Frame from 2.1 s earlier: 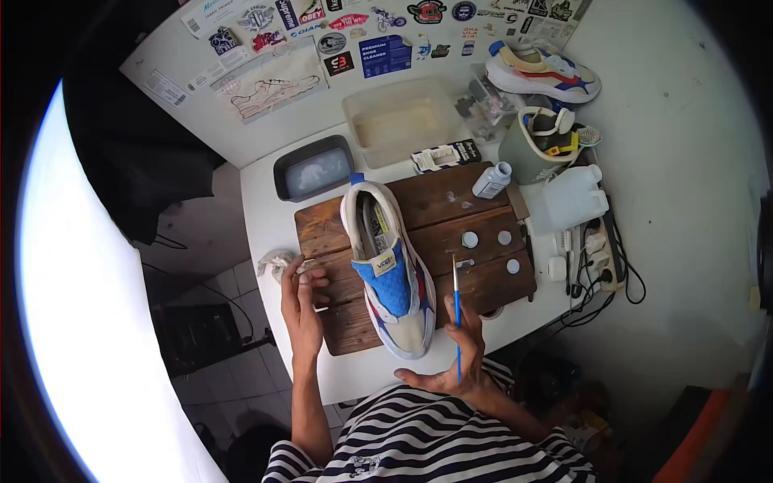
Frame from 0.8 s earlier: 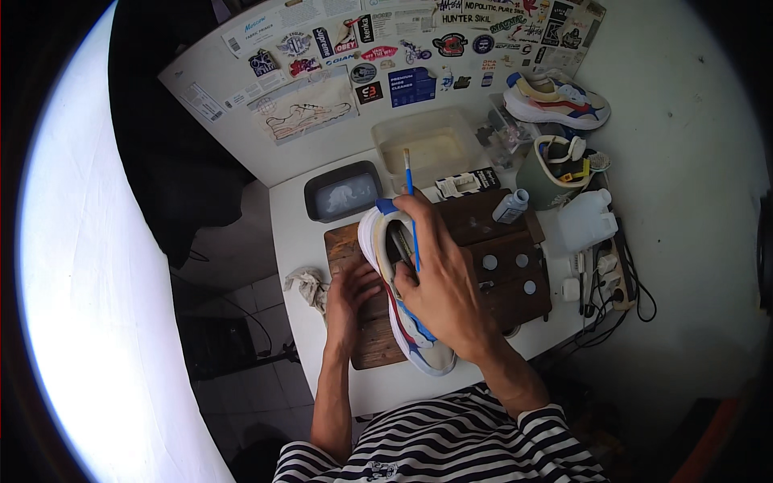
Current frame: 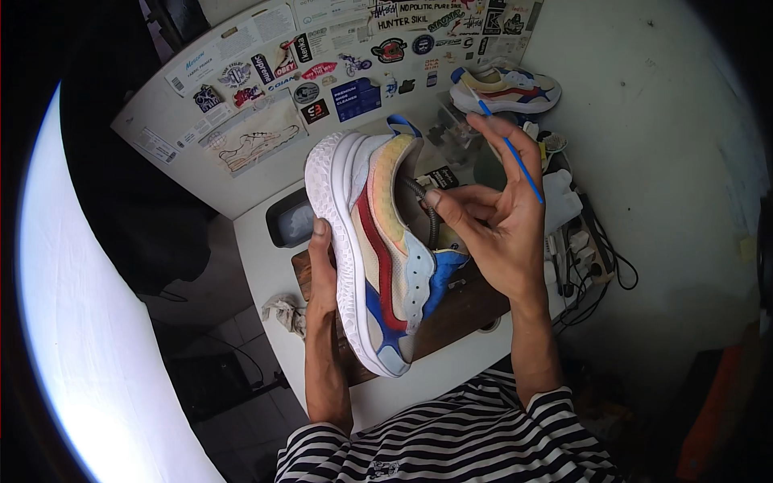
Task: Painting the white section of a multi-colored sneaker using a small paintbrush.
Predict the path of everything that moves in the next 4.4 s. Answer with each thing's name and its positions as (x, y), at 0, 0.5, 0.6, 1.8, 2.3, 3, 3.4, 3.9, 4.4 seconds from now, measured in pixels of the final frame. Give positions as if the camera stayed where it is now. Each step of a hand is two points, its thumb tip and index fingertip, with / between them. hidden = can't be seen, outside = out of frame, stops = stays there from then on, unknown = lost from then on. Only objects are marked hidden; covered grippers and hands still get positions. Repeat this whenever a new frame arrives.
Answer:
small blue paintbrush: (510, 145) (542, 282) (536, 288) (495, 287) (487, 289) (475, 320) (460, 318) (456, 314) (452, 309)
left hand: (317, 218)/(358, 201) (312, 261)/(333, 240) (317, 258)/(332, 240) (317, 261)/(320, 239) unknown
right hand: (449, 195)/(493, 123) (560, 293)/(549, 273) (552, 296)/(540, 279) (475, 279)/(480, 270) (471, 280)/(474, 271) (463, 303)/(466, 296) (438, 300)/(442, 290) (435, 295)/(440, 286) (434, 291)/(436, 281)

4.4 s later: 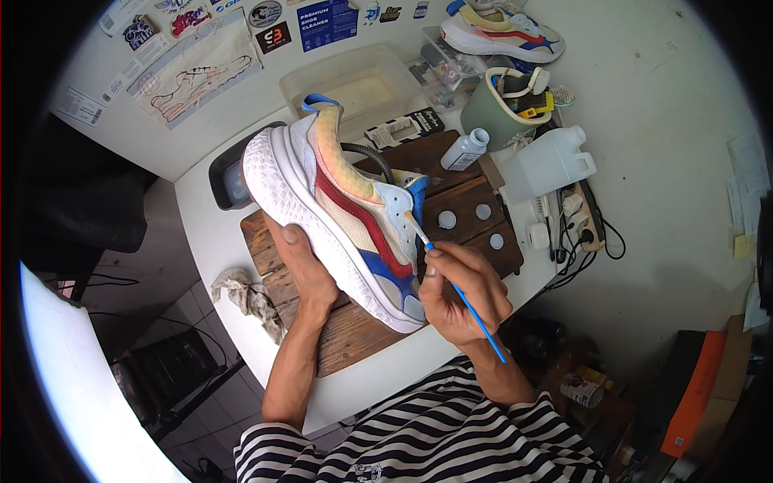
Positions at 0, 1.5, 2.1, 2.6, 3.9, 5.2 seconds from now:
small blue paintbrush: (457, 287) (474, 293) (455, 292) (451, 291) (457, 287) (472, 293)
right hand: (430, 264)/(436, 252) (458, 271)/(465, 264) (431, 269)/(436, 258) (426, 269)/(432, 258) (432, 260)/(437, 248) (443, 266)/(450, 258)

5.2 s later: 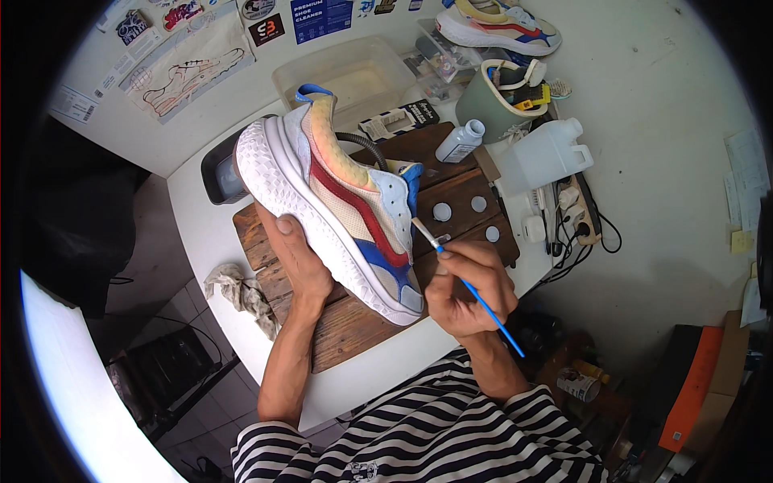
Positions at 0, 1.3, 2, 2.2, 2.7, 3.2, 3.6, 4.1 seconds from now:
small blue paintbrush: (469, 286) (476, 244) (456, 287) (459, 286) (458, 283) (455, 281) (468, 290) (481, 244)
right hand: (439, 259)/(446, 251) (457, 235)/(458, 225) (431, 268)/(436, 257) (432, 266)/(436, 255) (429, 262)/(433, 250) (428, 262)/(434, 252) (439, 266)/(442, 260) (462, 236)/(465, 226)

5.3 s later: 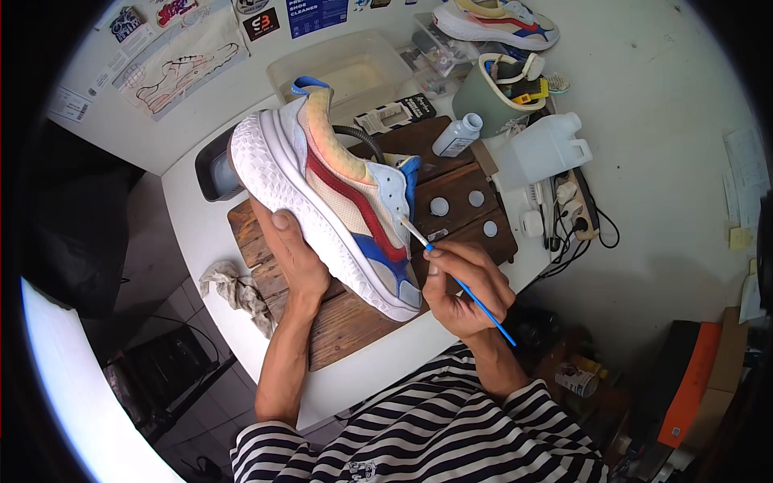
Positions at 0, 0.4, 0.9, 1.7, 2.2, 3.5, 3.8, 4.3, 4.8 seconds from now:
small blue paintbrush: (458, 280) (459, 278) (461, 280) (460, 277) (464, 287) (477, 246) (475, 244) (492, 270) (449, 297)
left hand: (270, 213)/(266, 173) (274, 210)/(267, 172) (273, 210)/(267, 172) (267, 211)/(267, 175) (263, 211)/(278, 179) (267, 202)/(287, 177) stops
right hand: (435, 261)/(440, 253) (431, 258)/(437, 247) (429, 258)/(434, 247) (433, 254)/(440, 247) (432, 260)/(438, 253) (463, 232)/(468, 226) (456, 231)/(461, 223) (469, 254)/(477, 248) (430, 279)/(438, 273)

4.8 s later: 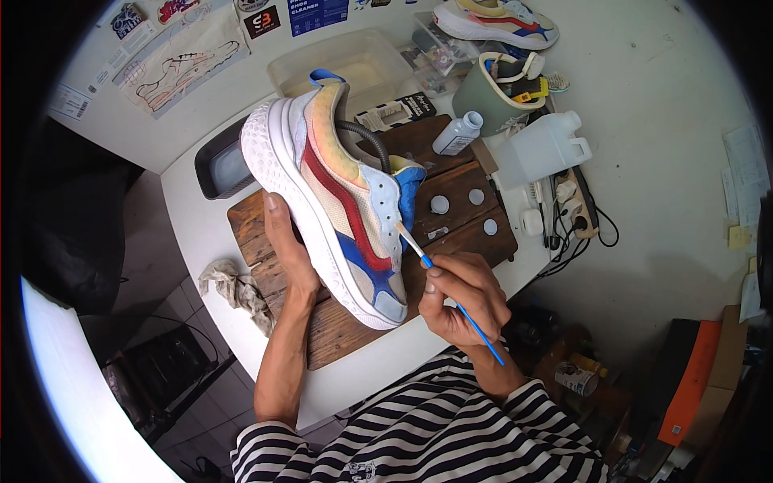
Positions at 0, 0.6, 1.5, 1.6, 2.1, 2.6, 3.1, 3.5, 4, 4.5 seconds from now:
small blue paintbrush: (451, 295) (454, 295) (471, 263) (474, 264) (478, 271) (477, 276) (470, 292) (465, 288) (466, 294) (461, 293)
right hand: (431, 276)/(439, 270) (432, 275)/(439, 267) (444, 249)/(447, 240) (444, 250)/(447, 241) (450, 256)/(451, 249) (447, 256)/(451, 250) (440, 266)/(445, 259) (436, 260)/(441, 250) (439, 263)/(443, 254) (432, 269)/(437, 259)

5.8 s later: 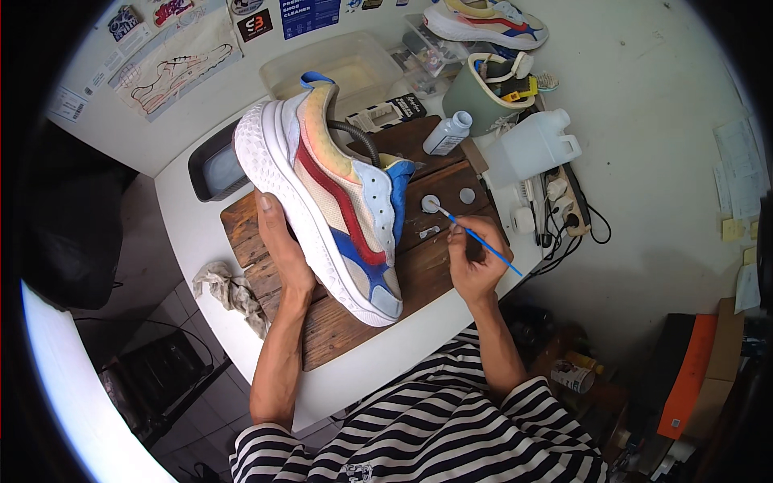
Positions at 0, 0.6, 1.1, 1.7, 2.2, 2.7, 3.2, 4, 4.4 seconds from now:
small blue paintbrush: (475, 237) (468, 235) (479, 294) (450, 298) (447, 298) (447, 294) (446, 302) (477, 243) (467, 238)
right hand: (458, 227)/(464, 219) (451, 228)/(453, 217) (459, 278)/(467, 266) (417, 273)/(423, 263) (414, 274)/(420, 263) (411, 273)/(417, 259) (412, 278)/(417, 265) (456, 238)/(461, 227) (447, 232)/(450, 220)

